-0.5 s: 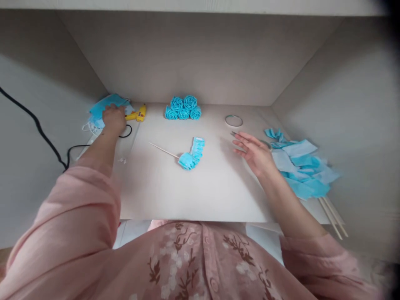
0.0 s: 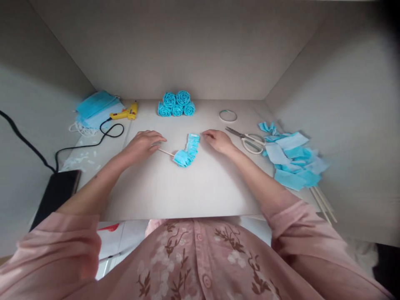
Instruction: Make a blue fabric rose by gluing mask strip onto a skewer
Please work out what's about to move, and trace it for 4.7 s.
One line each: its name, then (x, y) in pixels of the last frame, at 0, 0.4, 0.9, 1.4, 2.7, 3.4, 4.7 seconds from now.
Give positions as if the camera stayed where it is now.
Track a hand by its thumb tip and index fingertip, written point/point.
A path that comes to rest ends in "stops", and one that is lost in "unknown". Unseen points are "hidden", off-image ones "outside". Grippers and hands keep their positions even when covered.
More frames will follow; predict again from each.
left hand: (160, 145)/(165, 142) (166, 151)/(168, 152) (185, 130)/(186, 127) (189, 132)/(188, 134) (191, 135)/(191, 136) (190, 137)/(191, 138) (193, 134)/(191, 136)
right hand: (206, 136)/(201, 135) (202, 138)/(199, 138) (199, 135)/(199, 137) (198, 134)/(195, 133) (197, 137)/(195, 139) (196, 138)/(193, 140) (196, 135)/(198, 138)

